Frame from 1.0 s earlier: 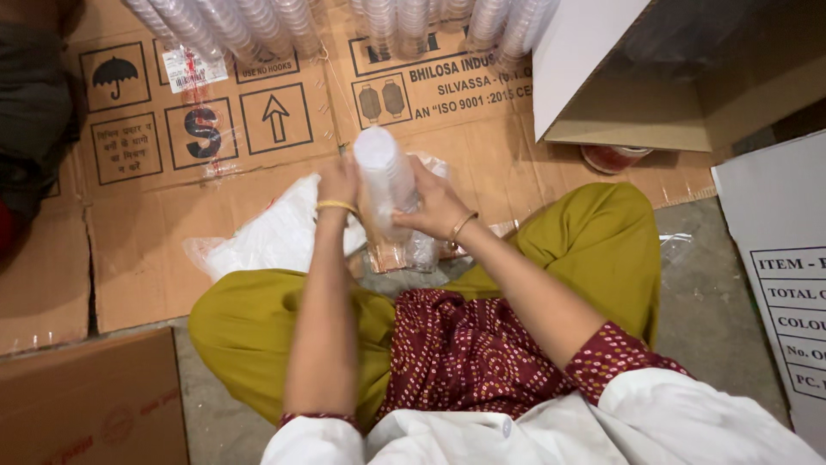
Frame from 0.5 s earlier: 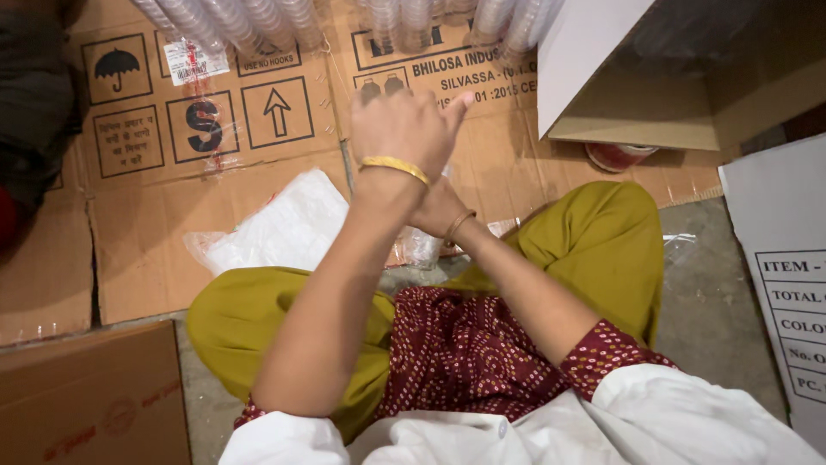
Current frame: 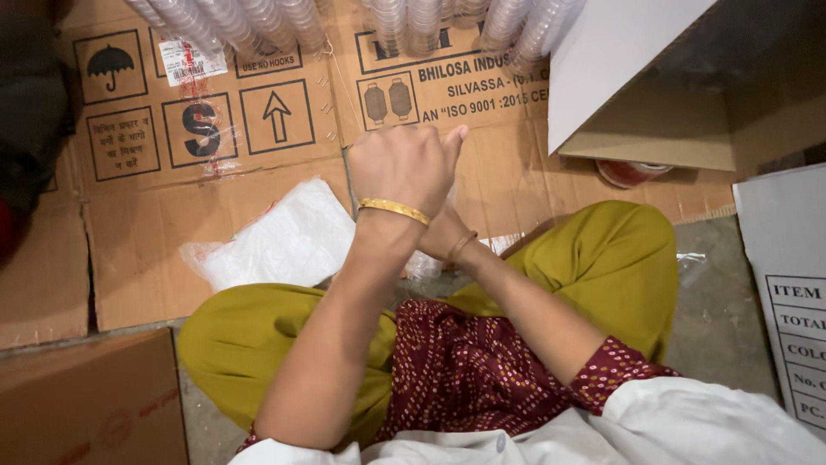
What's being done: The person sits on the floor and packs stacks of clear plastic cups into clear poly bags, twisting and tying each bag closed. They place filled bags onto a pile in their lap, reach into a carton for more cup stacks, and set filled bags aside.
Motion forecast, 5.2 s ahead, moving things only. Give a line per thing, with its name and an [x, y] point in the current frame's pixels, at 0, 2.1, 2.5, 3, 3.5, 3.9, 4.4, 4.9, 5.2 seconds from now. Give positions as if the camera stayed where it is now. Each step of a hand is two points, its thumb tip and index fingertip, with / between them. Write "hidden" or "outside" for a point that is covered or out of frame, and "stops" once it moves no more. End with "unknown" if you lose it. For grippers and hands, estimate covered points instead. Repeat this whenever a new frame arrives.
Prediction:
stack of clear plastic cups: [421, 265] [418, 211] [433, 208] [452, 223] [454, 204] [434, 205] [433, 193] stops
stack of clear plastic cups: hidden [540, 17] [540, 17] [545, 27] [566, 104] [480, 153] [471, 138] stops
left hand: [466, 134]/[427, 158] [430, 226]/[423, 193] [441, 224]/[425, 191] [451, 233]/[437, 204] [453, 225]/[436, 192] [420, 205]/[420, 168] [344, 192]/[342, 191] [331, 202]/[315, 211] [333, 204]/[316, 210]

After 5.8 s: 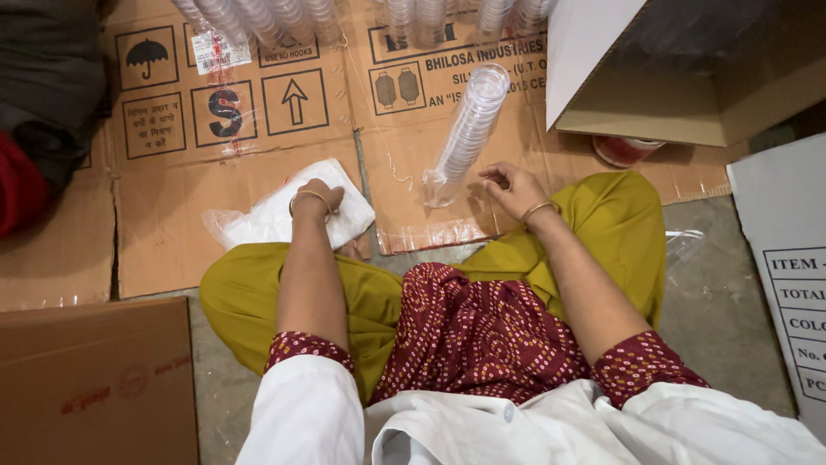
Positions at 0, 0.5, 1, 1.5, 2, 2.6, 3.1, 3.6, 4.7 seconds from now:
stack of clear plastic cups: [472, 119] [472, 119] [472, 119] [472, 119] [472, 119] [472, 119] [472, 119] [472, 119] [794, 28]
bunch of clear poly bags: [290, 211] [338, 196] [404, 224] [442, 220] [446, 204] [441, 199] [462, 187] [455, 179] [434, 244]
left hand: [342, 195]/[328, 202] [357, 176]/[347, 182] [366, 216]/[393, 187] [376, 178]/[392, 161] [435, 202]/[437, 190] [440, 177]/[432, 177] [440, 153]/[450, 167] [437, 146]/[434, 165] [423, 203]/[413, 199]
right hand: [484, 183]/[481, 174] [484, 187]/[482, 177] [471, 202]/[432, 201] [473, 200]/[470, 195] [462, 208]/[462, 206] [461, 190]/[458, 179] [515, 132]/[508, 135] [483, 151]/[483, 148] [658, 123]/[698, 123]

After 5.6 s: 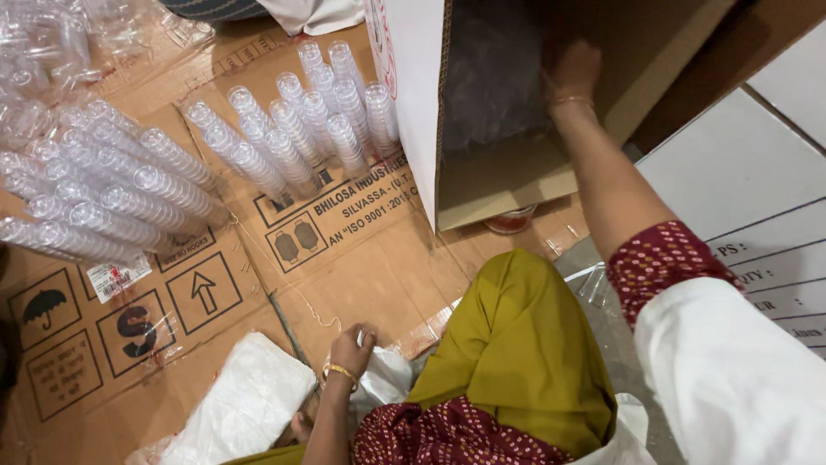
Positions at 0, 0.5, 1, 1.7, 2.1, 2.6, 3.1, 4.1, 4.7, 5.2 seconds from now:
bunch of clear poly bags: [383, 376] [387, 382] [352, 380] [380, 326] [384, 334] [386, 326] [384, 322] [385, 322] [375, 298] [406, 356]
stack of clear plastic cups: [346, 145] [346, 145] [346, 145] [361, 263] [340, 273] [340, 273] [340, 273] [340, 273] [374, 289] [392, 297]
left hand: [374, 329]/[364, 323] [377, 338]/[371, 340] [330, 324]/[337, 327] [344, 289]/[362, 293] [359, 293]/[377, 300] [373, 299]/[367, 302] [367, 295]/[370, 289] [366, 291]/[375, 288] [327, 281]/[343, 277] [369, 310]/[369, 296]
right hand: [532, 48]/[562, 44] [518, 31]/[533, 13] [477, 214]/[484, 189] [389, 277]/[387, 254] [415, 277]/[409, 273] [394, 297]/[391, 297] [387, 302]/[394, 302] [394, 292]/[392, 291] [390, 235]/[383, 243] [393, 307]/[396, 302]

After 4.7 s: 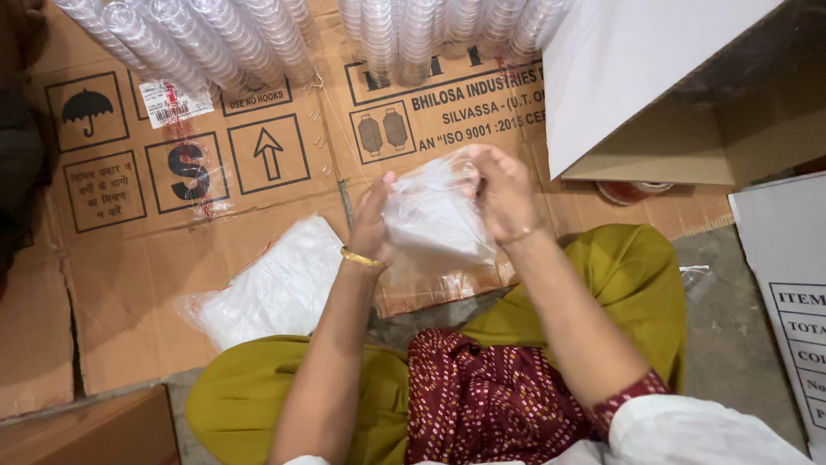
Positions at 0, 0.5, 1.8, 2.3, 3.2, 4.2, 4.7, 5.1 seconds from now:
bunch of clear poly bags: [436, 217] [431, 279] [427, 283] [421, 275] [450, 275] [434, 237] [440, 286] [406, 287]
stack of clear plastic cups: [438, 208] [439, 220] [438, 236] [435, 233] hidden hidden hidden hidden
stack of clear plastic cups: hidden [541, 24] [492, 150] [461, 185] [455, 170] [441, 160] [437, 230] [414, 236]
left hand: [392, 183]/[408, 185] [409, 223]/[411, 209] [417, 222]/[417, 208] [417, 216]/[416, 206] [445, 234]/[449, 227] [411, 185]/[412, 174] [451, 238]/[427, 197] [426, 245]/[400, 222]
right hand: [474, 156]/[463, 162] [435, 229]/[438, 224] [472, 212]/[484, 172] [458, 227]/[474, 182] [462, 252]/[457, 244] [472, 168]/[471, 176] [374, 181]/[427, 178] [373, 178]/[413, 176]

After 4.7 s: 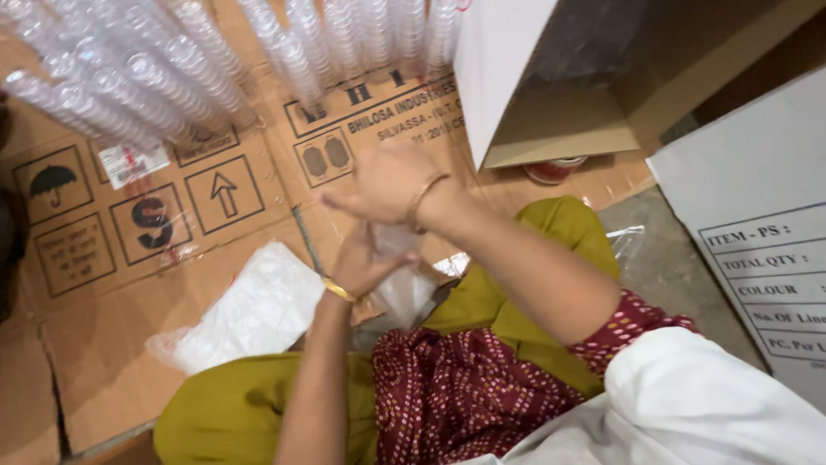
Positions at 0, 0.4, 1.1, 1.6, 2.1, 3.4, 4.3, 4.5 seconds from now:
bunch of clear poly bags: [405, 291] [386, 305] [503, 206] [469, 213] [332, 221] [312, 247] [417, 263] [419, 247]
stack of clear plastic cups: [394, 239] [382, 252] outside hidden hidden hidden hidden hidden
stack of clear plastic cups: hidden hidden hidden hidden [297, 95] [374, 168] [391, 142] [391, 142]
stack of clear plastic cups: hidden hidden hidden hidden [443, 51] [426, 58] [418, 192] [418, 192]
left hand: [407, 244]/[379, 211] [398, 260]/[371, 243] [598, 132]/[571, 92] [489, 176]/[478, 173] [317, 147]/[270, 129] [386, 195]/[362, 167] [391, 193]/[418, 213] [409, 218]/[414, 217]
right hand: [318, 201]/[372, 192] [323, 200]/[363, 194] [643, 186]/[642, 155] [651, 161]/[664, 131] [423, 117]/[456, 86] [410, 96]/[437, 63] [431, 244]/[425, 234] [432, 229]/[428, 224]

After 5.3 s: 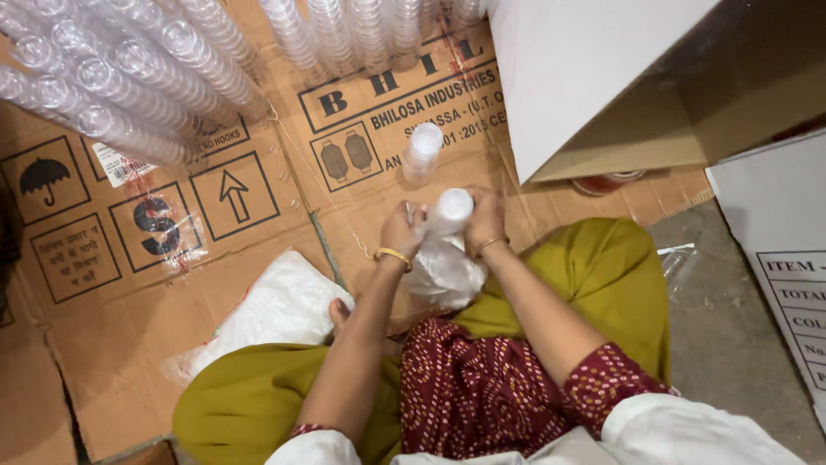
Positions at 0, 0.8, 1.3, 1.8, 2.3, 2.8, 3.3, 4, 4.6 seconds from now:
bunch of clear poly bags: [445, 274] [421, 223] [424, 221] [415, 218] [421, 252] [429, 315] [357, 163] [373, 226] [414, 216]
stack of clear plastic cups: [422, 151] [422, 151] [422, 151] [422, 151] [440, 192] [454, 261] stops
stack of clear plastic cups: [448, 217] hidden hidden hidden [461, 305] stops
stack of clear plastic cups: hidden hidden hidden hidden hidden [290, 37] [290, 37] [391, 139] [398, 122]
stack of clear plastic cups: hidden hidden hidden hidden hidden [407, 18] [407, 18] [431, 180] [427, 177]
left hand: [427, 202]/[414, 208] [396, 178]/[401, 172] [407, 181]/[395, 182] [393, 154]/[411, 157] [420, 202]/[414, 199] [429, 260]/[424, 261] [338, 106]/[289, 84] [400, 167]/[379, 129] [396, 142]/[415, 167]
right hand: [463, 197]/[456, 190] [431, 185]/[427, 179] [433, 185]/[434, 177] [444, 115]/[440, 121] [445, 170]/[429, 174] [457, 229]/[443, 235] [416, 70]/[437, 12] [434, 195]/[431, 163] [440, 176]/[435, 151]

